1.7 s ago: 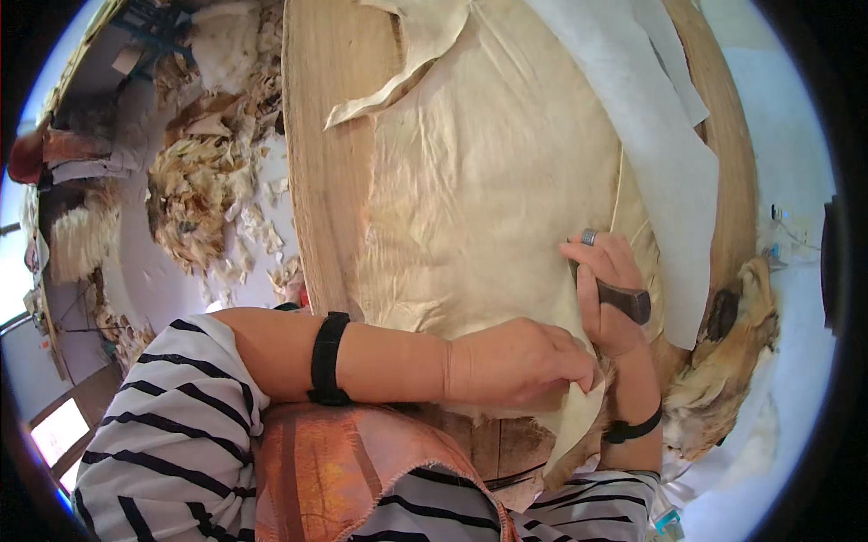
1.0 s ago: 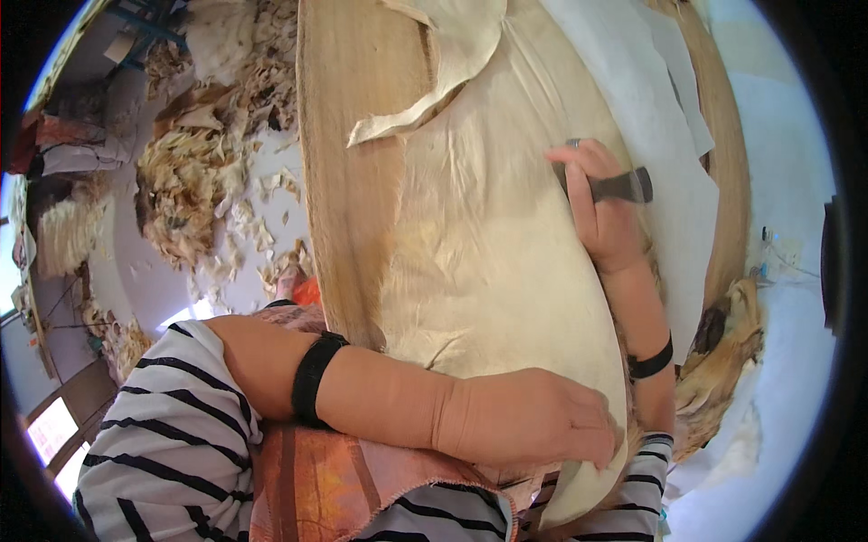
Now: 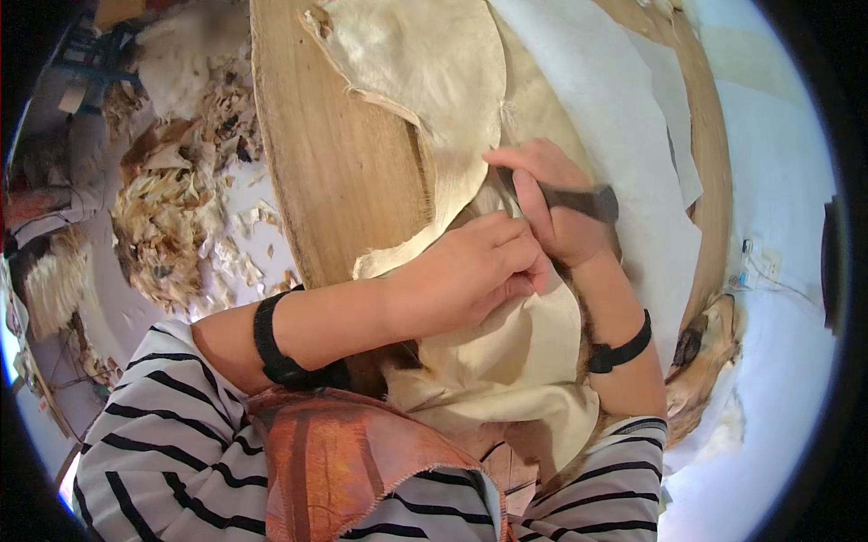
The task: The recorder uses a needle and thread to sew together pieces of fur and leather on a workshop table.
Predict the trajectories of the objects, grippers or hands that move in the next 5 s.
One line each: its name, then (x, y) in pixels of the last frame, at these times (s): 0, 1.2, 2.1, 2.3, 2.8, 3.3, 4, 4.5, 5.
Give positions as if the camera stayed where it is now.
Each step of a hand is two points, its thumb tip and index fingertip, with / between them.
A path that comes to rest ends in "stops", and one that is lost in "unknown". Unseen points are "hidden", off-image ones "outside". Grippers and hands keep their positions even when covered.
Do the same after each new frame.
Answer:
dark metal fur-cutting knife: (563, 199) (523, 100) (453, 58) (410, 24) outside outside (622, 375) (528, 440) (528, 440)
large cream fur hide: (502, 339) (493, 279) (512, 293) (521, 313) (485, 179) (471, 262) (471, 262) (471, 262) (464, 325)
narrow strip of tan fur: hidden hidden (414, 120) (421, 114) (387, 77) (302, 152) (236, 43) hidden hidden
left hand: (522, 287)/(533, 281) (458, 210)/(471, 181) (457, 179)/(455, 163) (461, 188)/(460, 164) (400, 198)/(433, 168) (265, 117)/(314, 99) (200, 48)/(213, 35) (524, 140)/(563, 129) (465, 171)/(485, 161)
right hand: (517, 172)/(498, 159) (477, 99)/(457, 103) (424, 77)/(404, 75) (397, 48)/(377, 50) outside/(338, 12) outside (611, 360)/(630, 352) (556, 411)/(568, 398) (550, 440)/(553, 424)

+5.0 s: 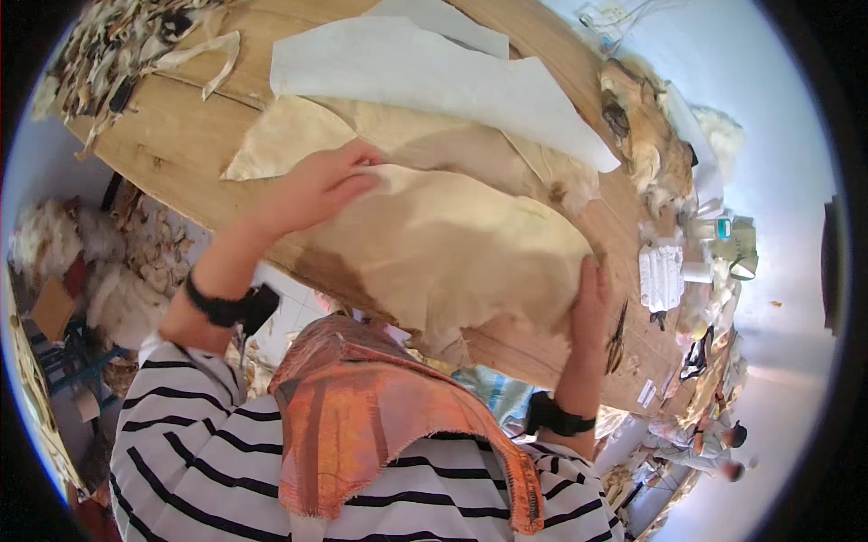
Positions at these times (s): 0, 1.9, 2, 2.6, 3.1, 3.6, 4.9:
dark metal fur-cutting knife: (577, 276) (577, 276) (577, 276) (577, 276) (577, 276) hidden (504, 234)
large cream fur hide: (454, 251) (401, 237) (394, 237) (364, 243) (408, 244) (391, 234) (391, 234)
left hand: (369, 184)/(373, 170) (305, 209)/(305, 172) (283, 198)/(279, 166) (239, 190)/(226, 178) (306, 222)/(294, 168) (268, 189)/(271, 130) (481, 192)/(478, 189)
right hand: (582, 259)/(577, 250) (519, 203)/(530, 186) (515, 205)/(527, 182) (508, 223)/(519, 190) (532, 213)/(540, 213) (574, 237)/(586, 238) (501, 213)/(492, 201)

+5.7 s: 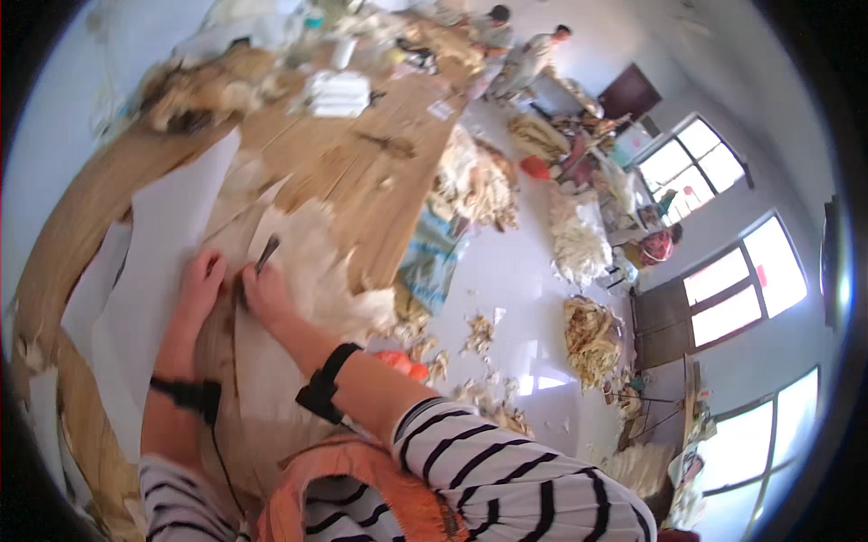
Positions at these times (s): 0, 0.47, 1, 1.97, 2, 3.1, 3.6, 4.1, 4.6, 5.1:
dark metal fur-cutting knife: (263, 257) (339, 215) (378, 197) (395, 218) stops
large cream fur hide: (292, 339) (292, 339) (292, 339) (304, 380) (304, 378) (334, 327) stops
large white paper pattern: (149, 278) (149, 278) (179, 302) (230, 331) (230, 331) (229, 314) (232, 294) (218, 310) (228, 314) (225, 333)
left hand: (221, 259)/(220, 261) (99, 382)/(86, 373) (158, 418)/(155, 417) (274, 427)/(273, 424) (273, 425)/(273, 423) (257, 513)/(243, 509) (298, 461)/(273, 453) (309, 471)/(286, 469) (308, 460)/(289, 457) (325, 456)/(300, 450)
right hand: (248, 275)/(251, 277) (335, 219)/(337, 211) (374, 203)/(376, 190) (318, 339)/(315, 335) (315, 337)/(315, 334) (340, 185)/(335, 182) (298, 182)/(291, 198) (312, 214)/(310, 207) (315, 205)/(316, 200) (333, 247)/(316, 233)

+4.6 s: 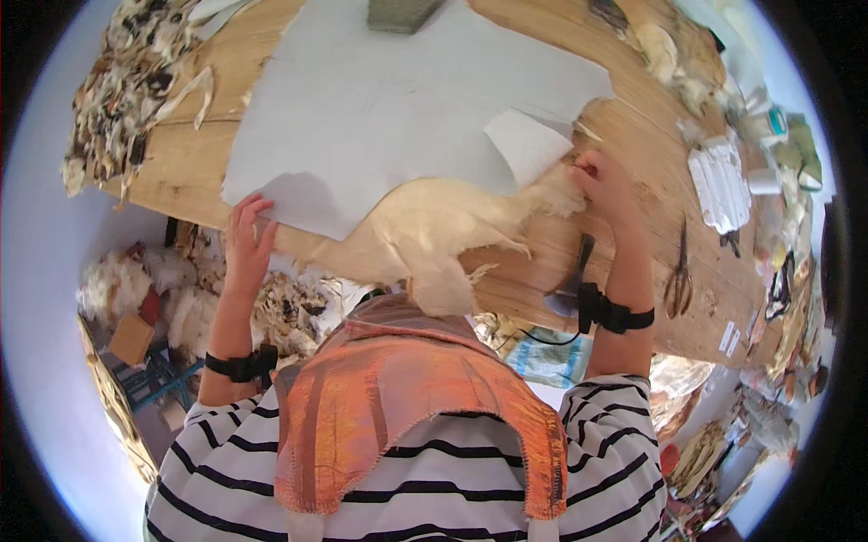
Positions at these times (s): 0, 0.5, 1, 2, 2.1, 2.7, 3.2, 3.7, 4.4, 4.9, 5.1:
large cream fur hide: (420, 230) (420, 230) (369, 212) (408, 239) (407, 239) (418, 240) (444, 231) (444, 231) (372, 210) (367, 210) (365, 212)
large white paper pattern: (400, 108) (379, 111) (379, 111) (379, 111) (374, 111) (384, 118) (412, 90) (421, 23) (340, 60) stops
left hand: (270, 223)/(268, 204) (271, 238)/(269, 211) (295, 194)/(293, 193) (238, 189)/(242, 182) (240, 191)/(242, 181) (246, 186)/(242, 178) (225, 163)/(231, 152) (285, 100)/(242, 65) (289, 169)/(282, 162) (296, 172)/(289, 149) (295, 172)/(290, 148)
right hand: (571, 174)/(578, 175) (511, 202)/(520, 174) (429, 212)/(428, 216) (455, 217)/(457, 200) (457, 217)/(458, 200) (458, 214)/(463, 198) (612, 193)/(617, 173) (738, 222)/(734, 214) (319, 133)/(313, 133) (310, 149)/(308, 138) (313, 157)/(308, 140)

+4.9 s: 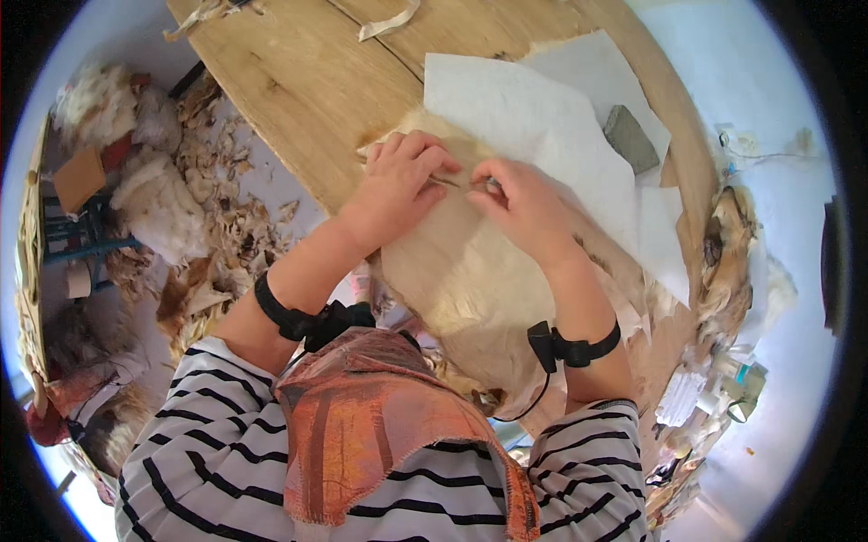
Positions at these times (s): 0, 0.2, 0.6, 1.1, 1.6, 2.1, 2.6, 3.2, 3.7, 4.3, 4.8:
left hand: (438, 195)/(454, 171) (433, 192)/(451, 166) (431, 191)/(451, 162) (426, 186)/(432, 172) (424, 180)/(425, 171) (428, 182)/(429, 175) (418, 169)/(425, 161) (433, 179)/(434, 169) (431, 186)/(432, 174) (418, 168)/(424, 156) (425, 175)/(425, 166)
right hand: (478, 194)/(483, 180) (469, 199)/(479, 179) (472, 186)/(480, 173) (464, 199)/(469, 177) (464, 167)/(459, 165) (446, 185)/(446, 156) (438, 188)/(430, 177) (500, 147)/(496, 150) (452, 189)/(456, 167) (435, 182)/(426, 175) (472, 151)/(471, 147)

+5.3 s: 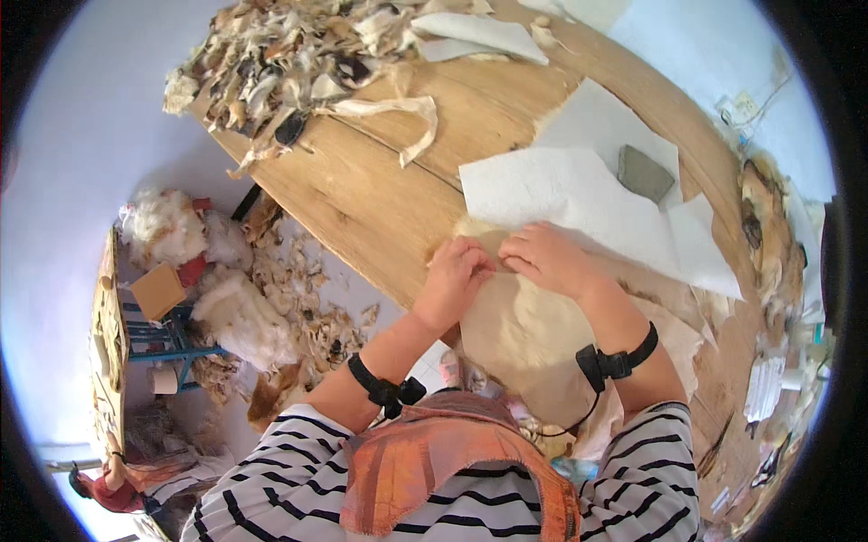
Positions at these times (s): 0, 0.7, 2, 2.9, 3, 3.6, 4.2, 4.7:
large cream fur hide: (532, 339) (537, 347) (574, 346) (614, 354) (614, 354) (602, 355) stops
left hand: (486, 274)/(485, 266) (486, 267)/(486, 258) (492, 294)/(493, 240) (610, 305)/(624, 261) (611, 303)/(626, 261) (612, 296)/(618, 278) (610, 281)/(610, 276) (612, 286)/(612, 281)
right hand: (509, 266)/(509, 259) (502, 277)/(499, 274) (674, 308)/(677, 303) (656, 274)/(652, 269) (658, 273)/(655, 268) (634, 302)/(640, 284) (637, 276)/(634, 270) (630, 287)/(629, 272)

